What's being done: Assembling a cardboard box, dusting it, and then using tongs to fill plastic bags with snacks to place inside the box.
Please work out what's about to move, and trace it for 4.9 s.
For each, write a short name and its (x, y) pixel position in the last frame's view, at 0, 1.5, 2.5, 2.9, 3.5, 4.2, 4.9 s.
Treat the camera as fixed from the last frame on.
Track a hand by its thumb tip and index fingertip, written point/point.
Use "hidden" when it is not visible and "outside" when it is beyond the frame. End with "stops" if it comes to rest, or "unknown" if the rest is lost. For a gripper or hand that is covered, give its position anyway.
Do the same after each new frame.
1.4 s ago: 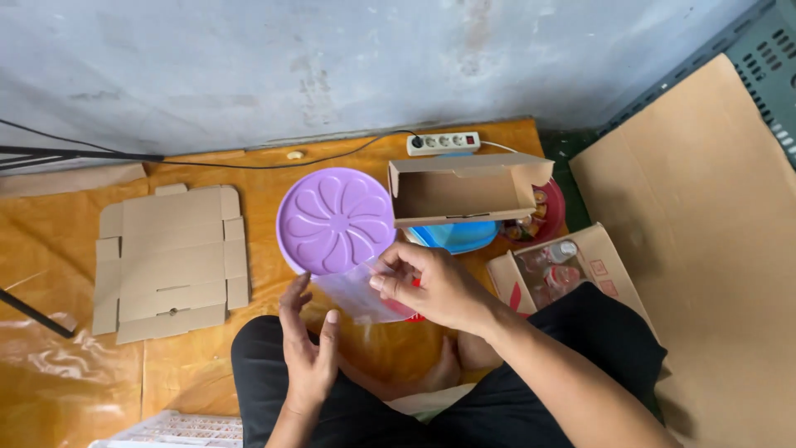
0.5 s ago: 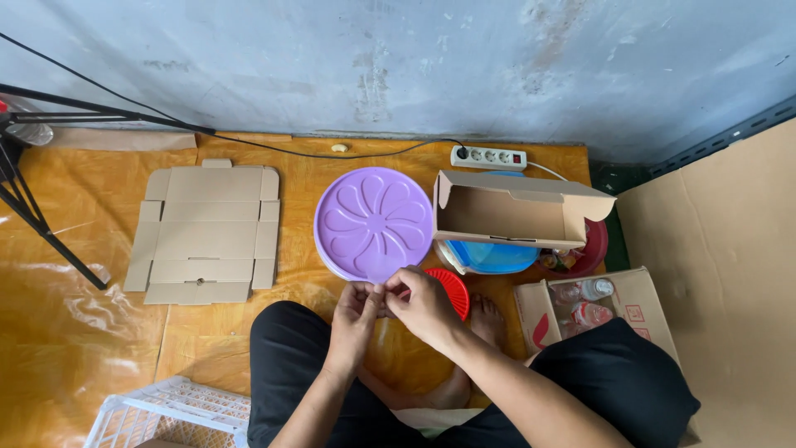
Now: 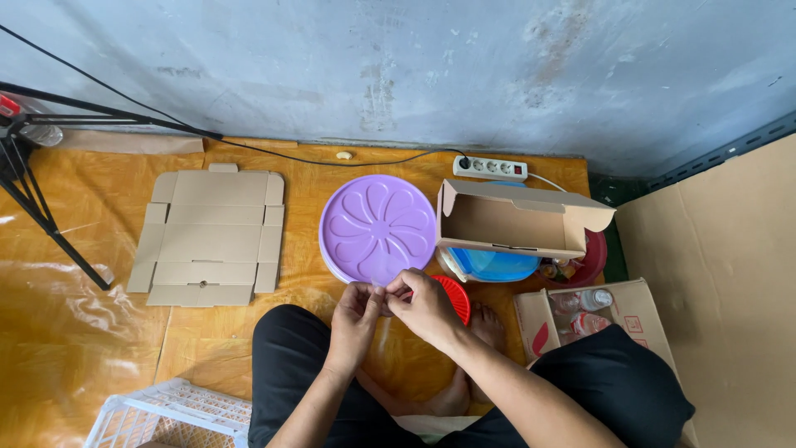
small clear plastic bag: (379, 295) (376, 295) (322, 275) (336, 270) (353, 257) (317, 257) (300, 289)
metal tongs: hidden hidden hidden hidden (423, 340) (383, 332) (418, 318)
left hand: (379, 291)/(379, 297) (362, 293)/(364, 282) (290, 271)/(300, 259) (305, 266)/(311, 252) (332, 259)/(333, 243) (325, 280)/(325, 264) (275, 290)/(275, 276)
right hand: (385, 296)/(387, 296) (385, 287)/(379, 281) (595, 421)/(605, 428) outside (480, 412)/(465, 357) (407, 370)/(403, 338) (465, 360)/(442, 323)

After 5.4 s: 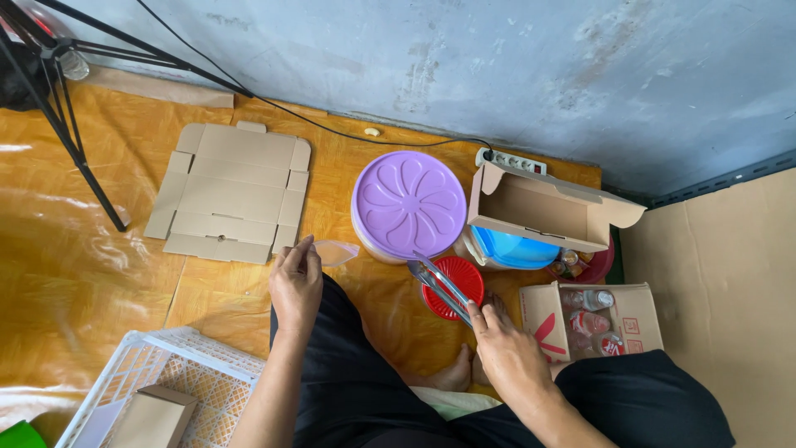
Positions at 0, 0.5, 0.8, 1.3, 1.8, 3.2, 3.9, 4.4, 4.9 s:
small clear plastic bag: (333, 253) (321, 253) (323, 253) (306, 253) (217, 246) (331, 229) (389, 209) stops
metal tongs: (445, 289) (447, 284) (453, 283) (416, 278) (409, 288) (455, 260) (432, 232) (438, 232) (437, 248)
round purple lid: (410, 204) (415, 198) (420, 196) (395, 208) (337, 210) (363, 289) stops
left hand: (310, 249)/(311, 238) (296, 250)/(299, 239) (297, 249)/(300, 239) (276, 252)/(279, 242) (187, 252)/(190, 242) (305, 227)/(307, 216) (371, 208)/(374, 199) stops
right hand: (492, 337)/(473, 301) (483, 342)/(477, 305) (491, 348)/(486, 308) (472, 336)/(454, 300) (444, 347)/(439, 305) (467, 298)/(474, 269) (436, 248)/(454, 250) (446, 258)/(453, 243) (454, 264)/(454, 243)

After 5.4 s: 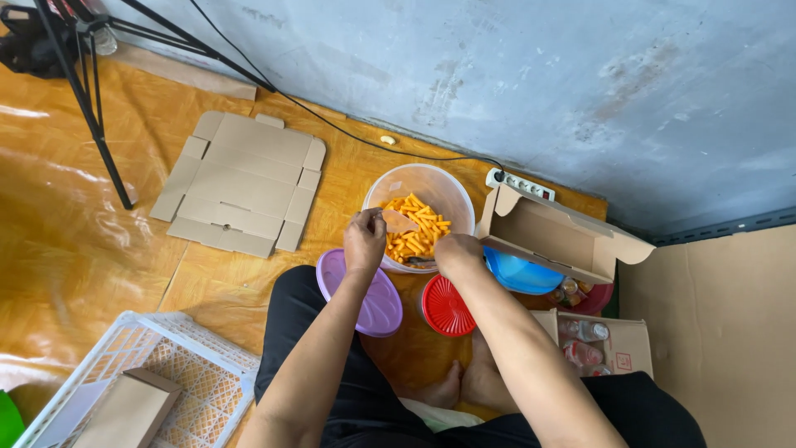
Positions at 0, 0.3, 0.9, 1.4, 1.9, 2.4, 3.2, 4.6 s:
metal tongs: (425, 260) (431, 247) (446, 244) (428, 241) (443, 248) (458, 249) (439, 255) (429, 253)
right hand: (444, 247)/(445, 253) (450, 261)/(454, 253) (462, 260)/(465, 251) (447, 256)/(447, 254) (459, 277)/(464, 262) (475, 294)/(480, 266) (459, 299)/(461, 273) (442, 269)/(447, 262)

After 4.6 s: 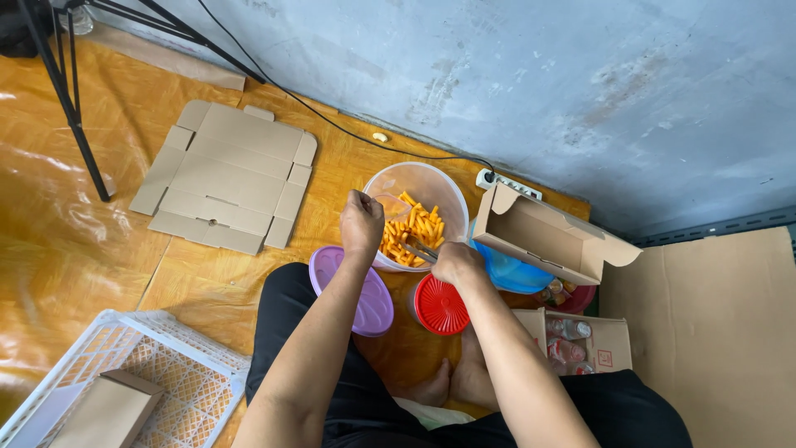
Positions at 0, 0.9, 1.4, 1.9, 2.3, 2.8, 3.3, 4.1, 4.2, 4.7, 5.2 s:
metal tongs: (424, 253) (467, 259) (437, 251) (439, 251) (430, 233) (426, 236) (428, 236) (424, 239) (424, 239) (433, 238) (457, 250)
right hand: (438, 268)/(442, 262) (491, 302)/(490, 275) (467, 296)/(462, 265) (454, 281)/(460, 264) (427, 253)/(445, 247) (424, 252)/(440, 250) (429, 254)/(439, 249) (423, 256)/(435, 251) (423, 257)/(436, 252) (443, 266)/(449, 252) (483, 305)/(484, 268)

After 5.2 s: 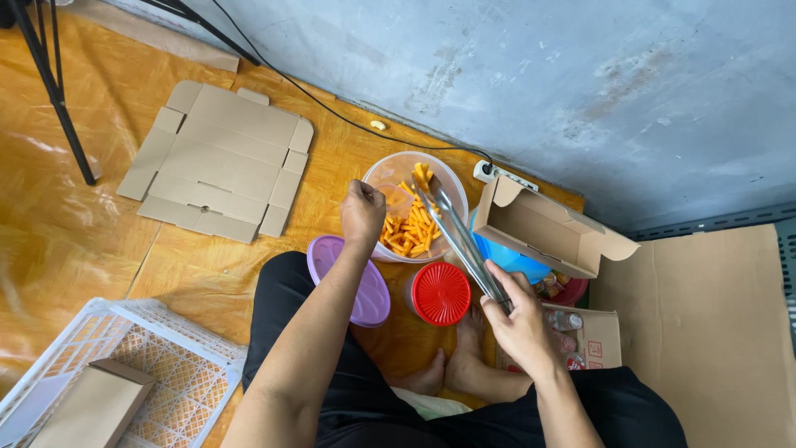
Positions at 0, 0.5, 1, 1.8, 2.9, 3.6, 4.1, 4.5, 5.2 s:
small clear plastic bag: (396, 199) (397, 204) (397, 204) (396, 197) (395, 194) (398, 199) (400, 201) (395, 192) (514, 264)
metal tongs: (461, 243) (440, 249) (446, 252) (425, 240) (428, 230) (443, 230) (446, 245) (482, 237) (552, 151)
left hand: (374, 192)/(371, 197) (378, 194)/(376, 199) (378, 195)/(374, 199) (373, 191)/(369, 192) (373, 191)/(370, 193) (380, 189)/(374, 192) (379, 190)/(374, 192) (372, 172)/(369, 182) (486, 224)/(482, 232)
right hand: (487, 298)/(488, 261) (473, 302)/(471, 265) (481, 308)/(478, 268) (437, 258)/(444, 253) (446, 253)/(450, 252) (477, 286)/(475, 254) (474, 300)/(474, 265) (500, 292)/(508, 261) (526, 243)/(537, 242)

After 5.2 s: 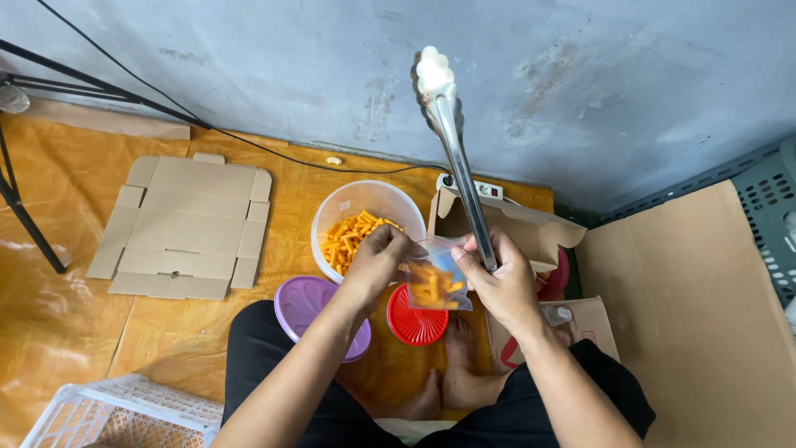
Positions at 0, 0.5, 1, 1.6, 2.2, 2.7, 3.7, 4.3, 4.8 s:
small clear plastic bag: (434, 276) (484, 266) (488, 273) (489, 235) (484, 230) stops
metal tongs: (458, 162) (531, 148) (617, 145) (621, 145) (617, 148) (627, 154) (644, 158) (643, 149) (641, 148)
round purple lid: (320, 319) (320, 319) (320, 319) (320, 319) (320, 319) (324, 317) (246, 254) (354, 229) (368, 233)
left hand: (412, 241)/(414, 249) (454, 243)/(453, 244) (443, 244)/(446, 251) (464, 228)/(461, 228) (456, 236)/(439, 229) (302, 291)/(276, 289) (179, 230)/(160, 230) (300, 228)/(295, 225) (314, 229)/(308, 226)
right hand: (454, 252)/(465, 249) (499, 242)/(508, 240) (562, 225)/(570, 227) (568, 225)/(573, 228) (565, 229)/(569, 231) (570, 228)/(575, 230) (583, 233)/(593, 238) (588, 228)/(590, 229) (592, 221)/(590, 224)

